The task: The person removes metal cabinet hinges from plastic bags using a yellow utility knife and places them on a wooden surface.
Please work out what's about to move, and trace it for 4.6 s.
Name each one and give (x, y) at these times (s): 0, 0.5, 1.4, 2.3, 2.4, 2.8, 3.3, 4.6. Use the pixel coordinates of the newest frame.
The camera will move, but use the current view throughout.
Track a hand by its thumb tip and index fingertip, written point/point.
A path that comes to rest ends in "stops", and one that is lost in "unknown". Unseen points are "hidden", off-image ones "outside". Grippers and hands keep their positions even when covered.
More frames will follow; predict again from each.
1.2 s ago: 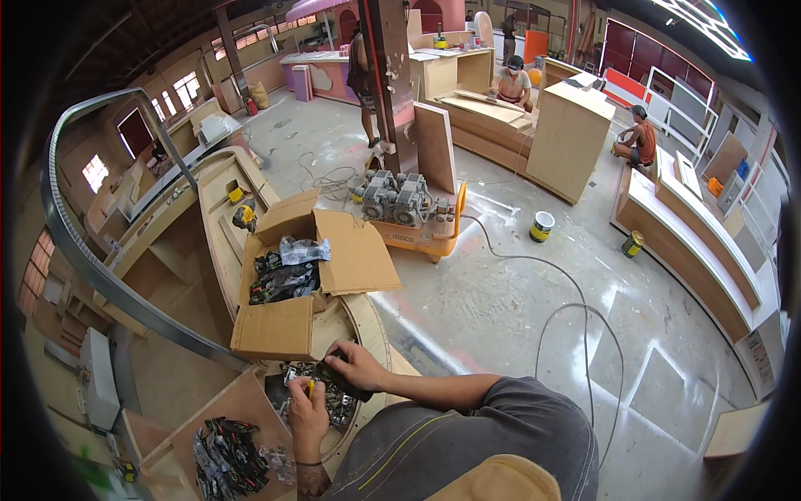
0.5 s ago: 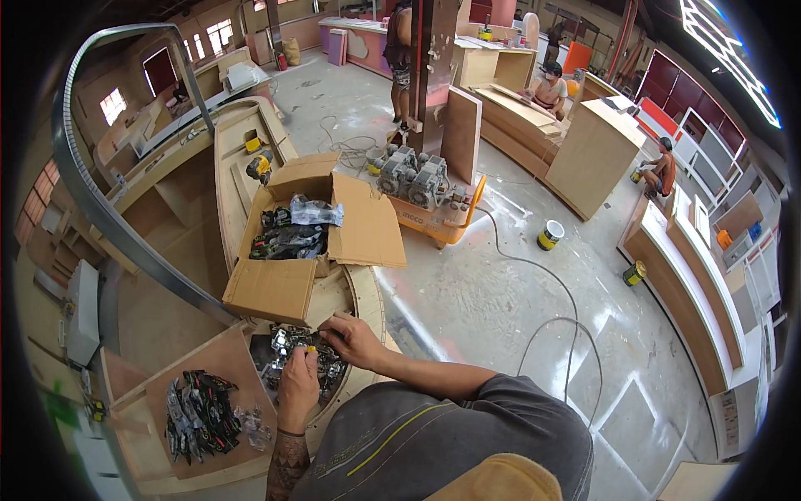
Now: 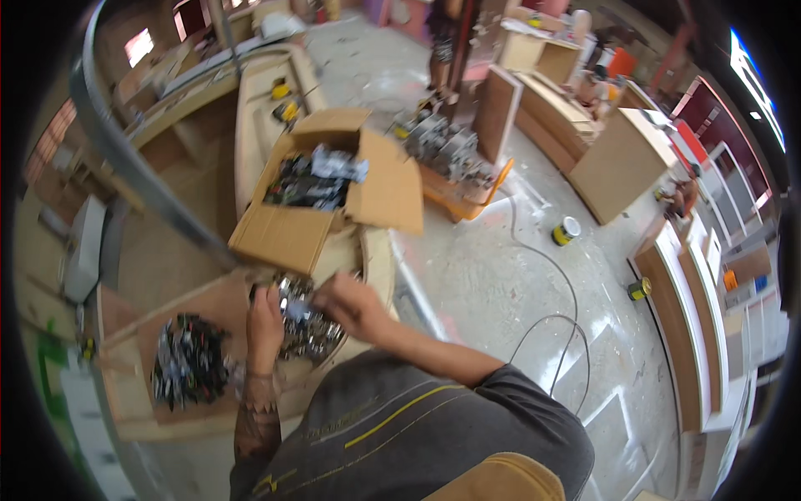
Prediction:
yellow utility knife: (313, 298) (311, 293) (310, 320) (308, 309) (308, 309) (295, 312) (266, 325) (320, 334)
black plastic hinge bag: (310, 304) (355, 315) (354, 299) (338, 323) (338, 323) (341, 314) (352, 317) (354, 276)
left hand: (276, 291)/(275, 295) (326, 296)/(317, 297) (323, 327)/(324, 317) (321, 304)/(309, 307) (320, 304)/(308, 307) (305, 302)/(303, 307) (266, 303)/(269, 306) (332, 327)/(324, 327)
right hand: (325, 302)/(320, 297) (337, 284)/(339, 280) (357, 266)/(360, 277) (338, 285)/(328, 291) (337, 285)/(328, 291) (342, 282)/(335, 294) (345, 287)/(342, 311) (346, 284)/(356, 275)

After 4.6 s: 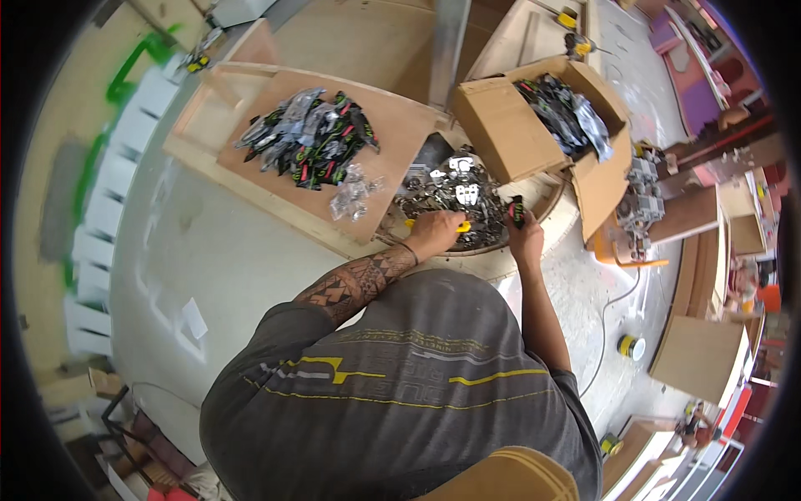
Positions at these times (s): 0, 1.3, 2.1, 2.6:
yellow utility knife: (446, 225) (447, 127) (365, 131) (429, 157)
black plastic hinge bag: hidden hidden (341, 120) (437, 208)
left hand: (462, 231)/(456, 224) (467, 136)/(465, 123) (377, 139)/(360, 127) (438, 171)/(446, 146)
right hand: (507, 213)/(518, 214) (561, 121)/(567, 111) (541, 241)/(541, 237) (439, 190)/(444, 171)

